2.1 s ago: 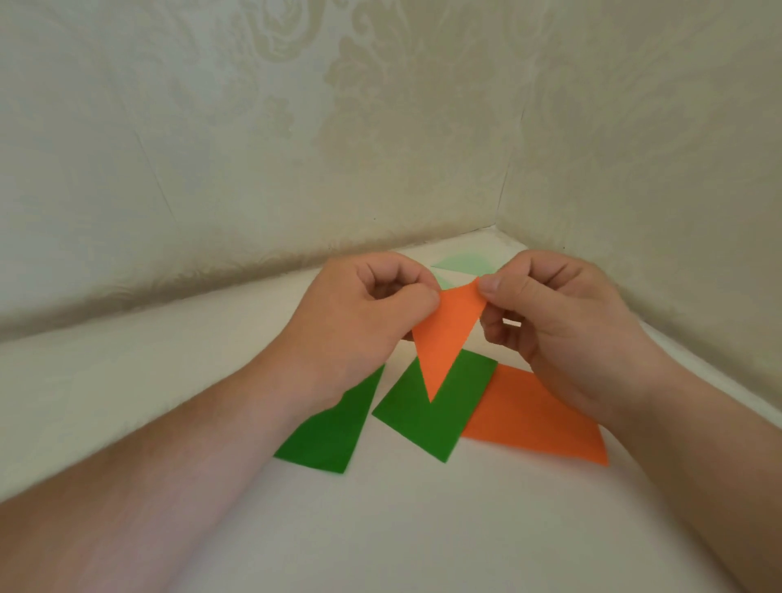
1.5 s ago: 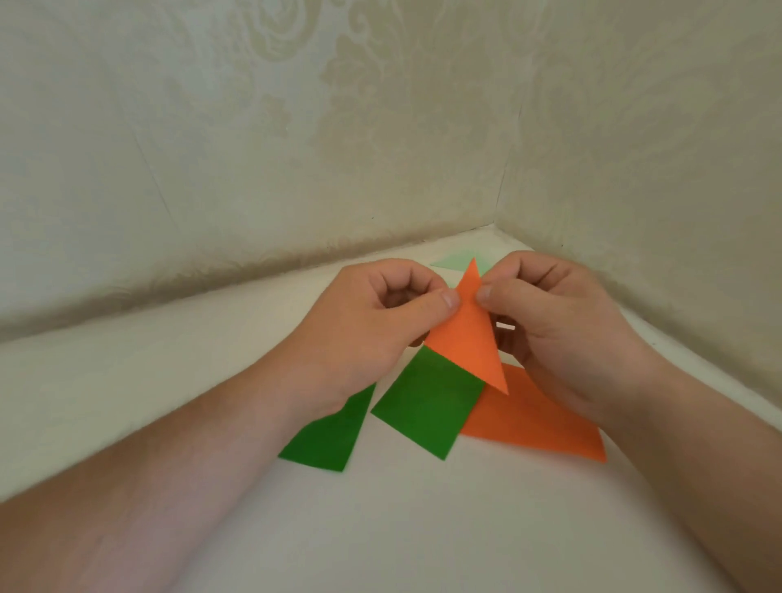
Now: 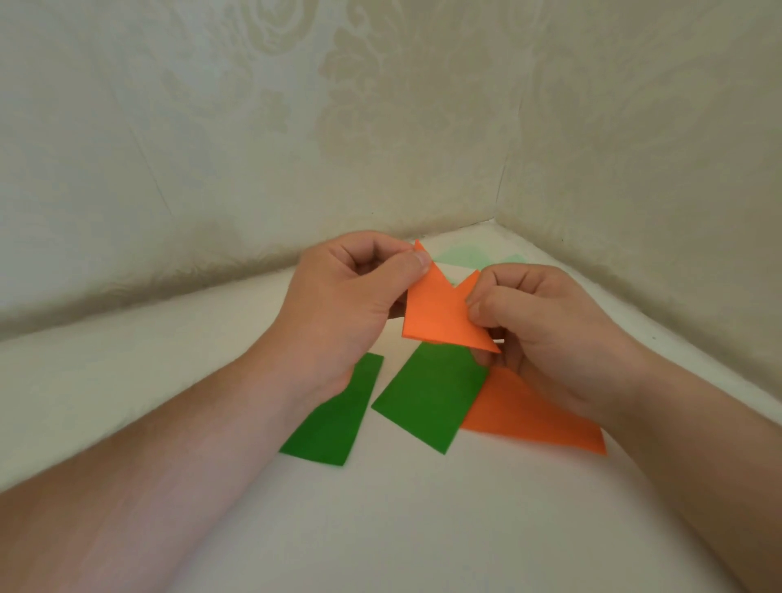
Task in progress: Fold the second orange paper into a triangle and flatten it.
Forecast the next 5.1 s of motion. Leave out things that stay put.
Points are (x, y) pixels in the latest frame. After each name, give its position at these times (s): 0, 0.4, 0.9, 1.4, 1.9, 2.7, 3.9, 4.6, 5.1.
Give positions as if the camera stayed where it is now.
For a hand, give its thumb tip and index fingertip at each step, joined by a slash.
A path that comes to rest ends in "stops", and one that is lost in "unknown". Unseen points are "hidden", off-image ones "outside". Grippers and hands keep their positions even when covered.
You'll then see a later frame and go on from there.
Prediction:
orange paper folded into a triangle: (440, 311) (424, 293) (443, 342) (456, 377) (464, 346) (452, 304) (451, 308) (451, 314) (483, 291)
left hand: (422, 258)/(426, 267) (403, 249)/(406, 259) (439, 292)/(444, 300) (468, 323)/(471, 328) (443, 321)/(451, 336) (429, 315)/(428, 337) (427, 304)/(423, 313) (429, 305)/(430, 308) (378, 254)/(385, 259)
right hand: (470, 324)/(477, 332) (474, 323)/(484, 327) (473, 289)/(482, 317) (468, 305)/(472, 316) (489, 282)/(493, 297) (463, 299)/(457, 287) (492, 298)/(475, 302) (471, 304)/(467, 313) (513, 278)/(503, 289)

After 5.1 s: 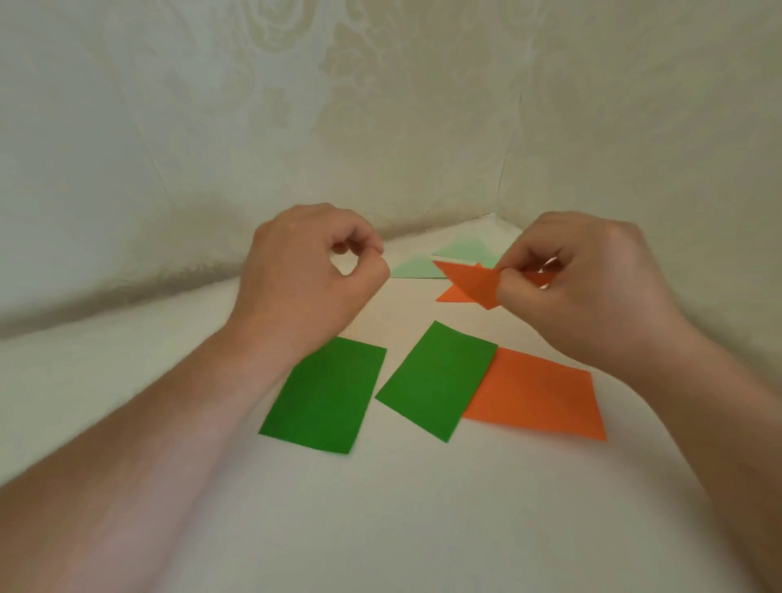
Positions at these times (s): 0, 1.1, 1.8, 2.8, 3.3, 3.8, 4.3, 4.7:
orange paper folded into a triangle: (484, 282) (475, 306) (487, 302) (460, 294) (455, 293) (466, 290) (445, 284) (435, 283)
left hand: (380, 247)/(386, 252) (455, 306)/(458, 312) (443, 305)/(443, 307) (408, 295)/(417, 299) (436, 308)/(449, 293) (442, 311)/(450, 305) (427, 305)/(409, 319) (412, 296)/(398, 303)
right hand: (513, 270)/(503, 281) (475, 269)/(465, 278) (461, 296)/(450, 303) (507, 269)/(496, 277) (453, 305)/(438, 306) (461, 312)/(449, 310) (487, 298)/(483, 293) (484, 292)/(485, 298)

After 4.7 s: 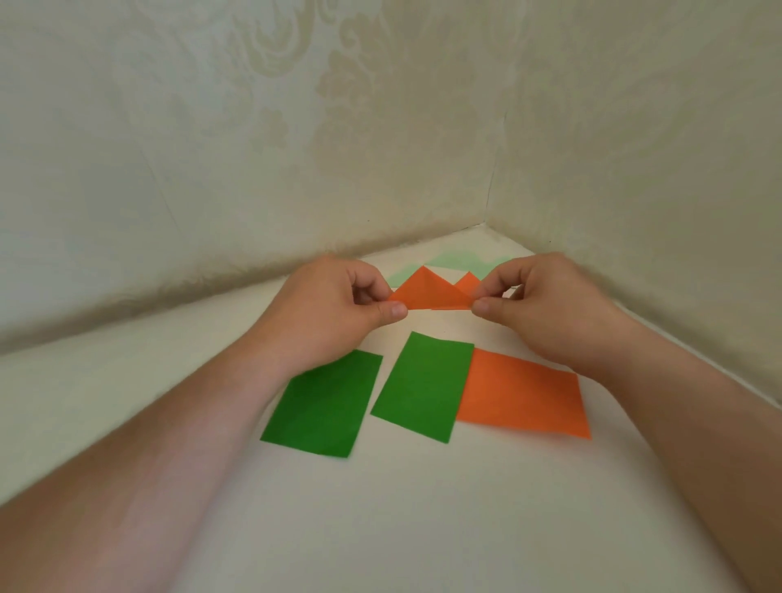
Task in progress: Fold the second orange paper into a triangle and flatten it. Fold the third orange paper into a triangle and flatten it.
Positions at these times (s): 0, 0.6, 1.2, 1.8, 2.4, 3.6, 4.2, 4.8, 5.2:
orange paper folded into a triangle: (428, 292) (450, 309) (442, 291) (391, 300) (386, 301) (397, 297) stops
orange paper sheet: (524, 393) (524, 393) (524, 393) (524, 393) (524, 393) (517, 268) (435, 341) stops
left hand: (406, 305)/(393, 312) (438, 328)/(438, 310) (406, 289)/(415, 273) (361, 297)/(376, 293) (347, 299)/(372, 302) (448, 290)/(459, 271) (415, 308)/(393, 318) (418, 303)/(376, 317) (416, 304)/(383, 322)
right hand: (475, 300)/(476, 305) (449, 287)/(454, 287) (454, 277)/(457, 262) (409, 340)/(413, 332) (403, 351)/(404, 326) (502, 285)/(480, 262) (493, 312)/(503, 309) (473, 329)/(467, 331) (467, 303)/(470, 298)

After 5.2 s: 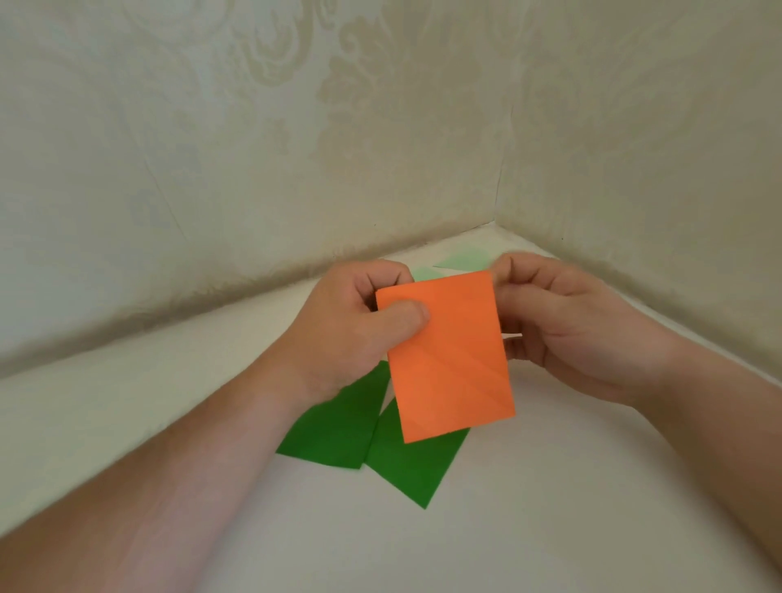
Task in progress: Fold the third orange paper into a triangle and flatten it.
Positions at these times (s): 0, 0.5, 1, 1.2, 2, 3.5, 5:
orange paper sheet: (447, 356) (471, 282) (434, 258) (453, 265) (452, 300) (447, 305) (456, 287)
left hand: (425, 312)/(392, 331) (448, 329)/(452, 278) (405, 271)/(404, 256) (412, 281)/(410, 264) (420, 292)/(425, 279) (420, 276)/(432, 259) (439, 306)/(438, 295)
right hand: (478, 308)/(481, 303) (496, 303)/(477, 271) (467, 316)/(449, 237) (498, 289)/(492, 250) (492, 325)/(468, 302) (510, 332)/(481, 311) (482, 311)/(477, 314)

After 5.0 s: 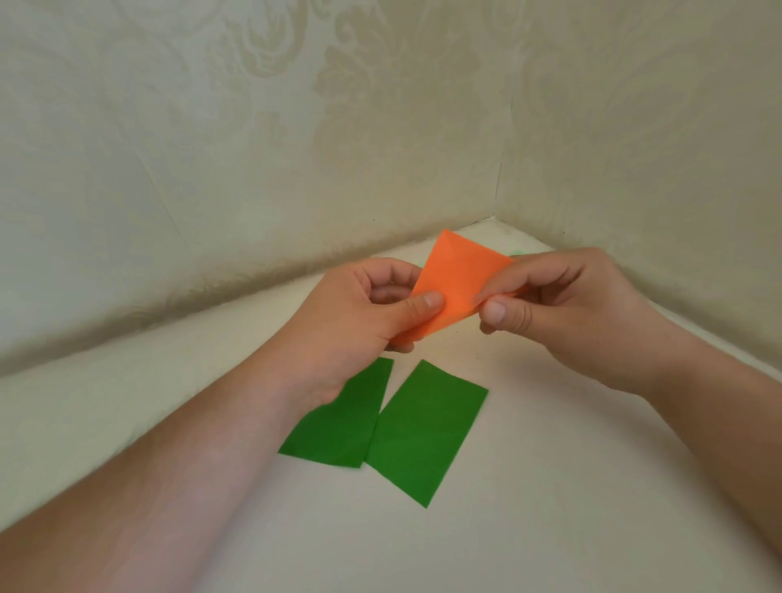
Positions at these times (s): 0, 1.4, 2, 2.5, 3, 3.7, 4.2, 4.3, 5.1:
orange paper sheet: (456, 281) (476, 295) (468, 258) (467, 264) (474, 274) (474, 278) (460, 283) (460, 281) (455, 255)
left hand: (439, 302)/(438, 291) (445, 299)/(446, 301) (432, 272)/(440, 274) (432, 276)/(436, 281) (436, 283)/(441, 290) (436, 283)/(442, 289) (424, 283)/(430, 284) (426, 283)/(431, 287) (418, 268)/(427, 274)
right hand: (483, 306)/(478, 310) (475, 298)/(514, 304) (458, 295)/(464, 303) (466, 284)/(468, 289) (479, 286)/(469, 285) (476, 285)/(461, 286) (494, 257)/(480, 292) (499, 243)/(487, 289) (442, 307)/(446, 334)

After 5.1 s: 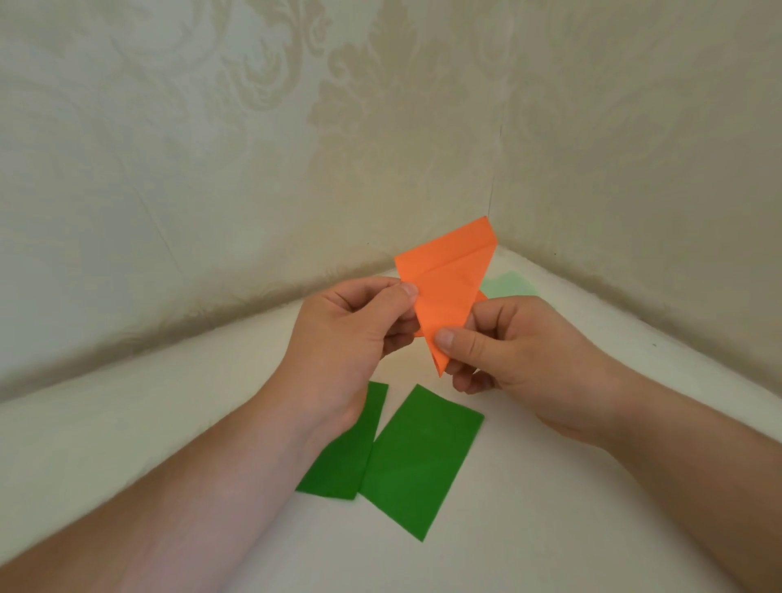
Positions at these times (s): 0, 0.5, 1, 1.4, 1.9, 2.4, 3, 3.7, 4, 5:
orange paper sheet: (447, 281) (442, 272) (450, 274) (463, 294) (453, 311) (461, 280) (436, 272) (437, 270) (437, 278) (431, 323)
left hand: (412, 293)/(421, 300) (406, 286)/(414, 295) (415, 284)/(415, 286) (427, 297)/(430, 302) (418, 306)/(420, 313) (420, 301)/(425, 281) (433, 317)/(427, 283) (420, 296)/(411, 285) (420, 306)/(421, 278) (422, 308)/(428, 295)
right hand: (435, 333)/(440, 360) (429, 339)/(450, 377) (434, 365)/(445, 379) (466, 319)/(471, 335) (497, 276)/(495, 290) (495, 287)/(490, 294) (476, 308)/(473, 295) (477, 287)/(497, 301) (478, 296)/(501, 296) (472, 297)/(472, 298)

